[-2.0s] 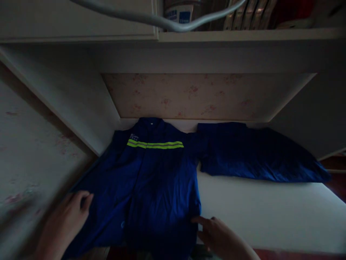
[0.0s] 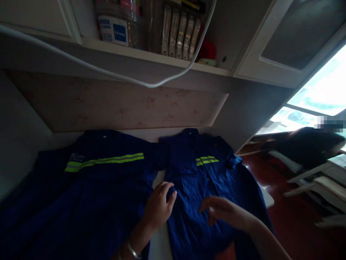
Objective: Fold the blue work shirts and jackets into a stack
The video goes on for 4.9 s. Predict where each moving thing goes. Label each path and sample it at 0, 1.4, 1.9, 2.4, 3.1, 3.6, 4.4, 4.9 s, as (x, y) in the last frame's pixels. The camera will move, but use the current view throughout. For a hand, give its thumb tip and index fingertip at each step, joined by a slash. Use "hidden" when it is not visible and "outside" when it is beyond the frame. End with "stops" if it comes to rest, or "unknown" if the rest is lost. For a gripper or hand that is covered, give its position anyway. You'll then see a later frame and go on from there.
royal blue shirt with wide reflective stripe: (208, 191) (203, 248) hidden (93, 203) (97, 190) (94, 191) stops
navy shirt with white chest logos: hidden (202, 155) (202, 155) (202, 155) (202, 155) (202, 155) (211, 188) (201, 185)
left hand: (175, 190)/(174, 184) (161, 258)/(159, 235) unknown

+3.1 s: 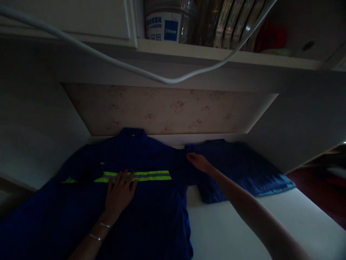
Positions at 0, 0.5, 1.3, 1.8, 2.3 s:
navy shirt with white chest logos: (241, 170) (241, 170) (263, 220) (241, 208) (251, 243)
left hand: (136, 182)/(133, 172) (135, 176)/(132, 168) (153, 181)/(152, 176) (216, 193)/(221, 194) (222, 227)/(205, 218)
right hand: (188, 158)/(186, 156) (203, 149)/(201, 147) outside (256, 182)/(252, 180) (261, 197)/(259, 184)

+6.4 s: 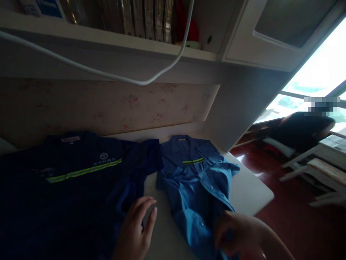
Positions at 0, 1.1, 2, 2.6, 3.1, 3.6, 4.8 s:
light blue shirt with thin reflective stripe: (200, 191) (194, 223) (28, 239) (75, 222) outside outside (57, 259)
left hand: (152, 212)/(154, 203) (157, 207)/(151, 198) outside outside unknown
right hand: (216, 238)/(214, 238) (203, 174)/(206, 166) (104, 123)/(114, 113) (138, 181)/(144, 165) (140, 235)/(140, 201) (150, 231)/(147, 217) (136, 162)/(139, 163)

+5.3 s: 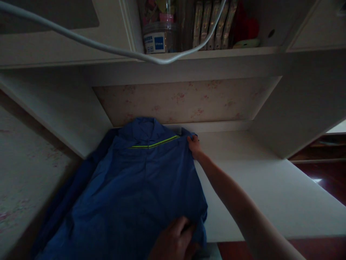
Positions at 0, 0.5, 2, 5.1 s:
light blue shirt with thin reflective stripe: (141, 194) (199, 204) (195, 187) (219, 226)
left hand: (194, 248)/(198, 229) outside/(270, 254) unknown
right hand: (188, 136)/(189, 136) (248, 149)/(253, 145) (231, 150)/(231, 147) outside

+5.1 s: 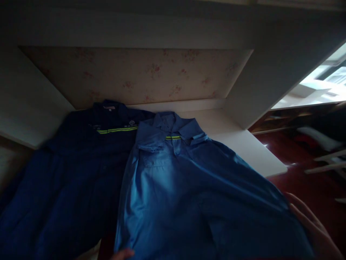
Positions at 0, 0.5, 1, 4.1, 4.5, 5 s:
navy shirt with white chest logos: (86, 173) (86, 173) (86, 173) (86, 173) (86, 173) (160, 172)
light blue shirt with thin reflective stripe: (189, 188) (192, 183) (199, 172) (220, 125) stops

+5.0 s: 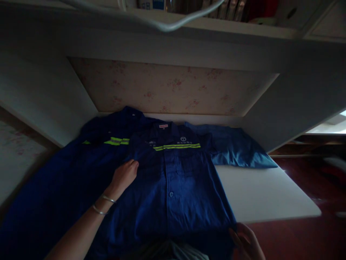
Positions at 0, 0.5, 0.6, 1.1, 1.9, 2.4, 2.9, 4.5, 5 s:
navy shirt with white chest logos: (170, 188) (166, 184) (166, 184) (166, 184) (166, 184) (166, 187) (165, 187) hidden (170, 213)
left hand: (139, 165)/(140, 166) (86, 156)/(89, 160) (112, 151)/(110, 150) (128, 149)/(128, 144) (121, 149)/(120, 144) unknown

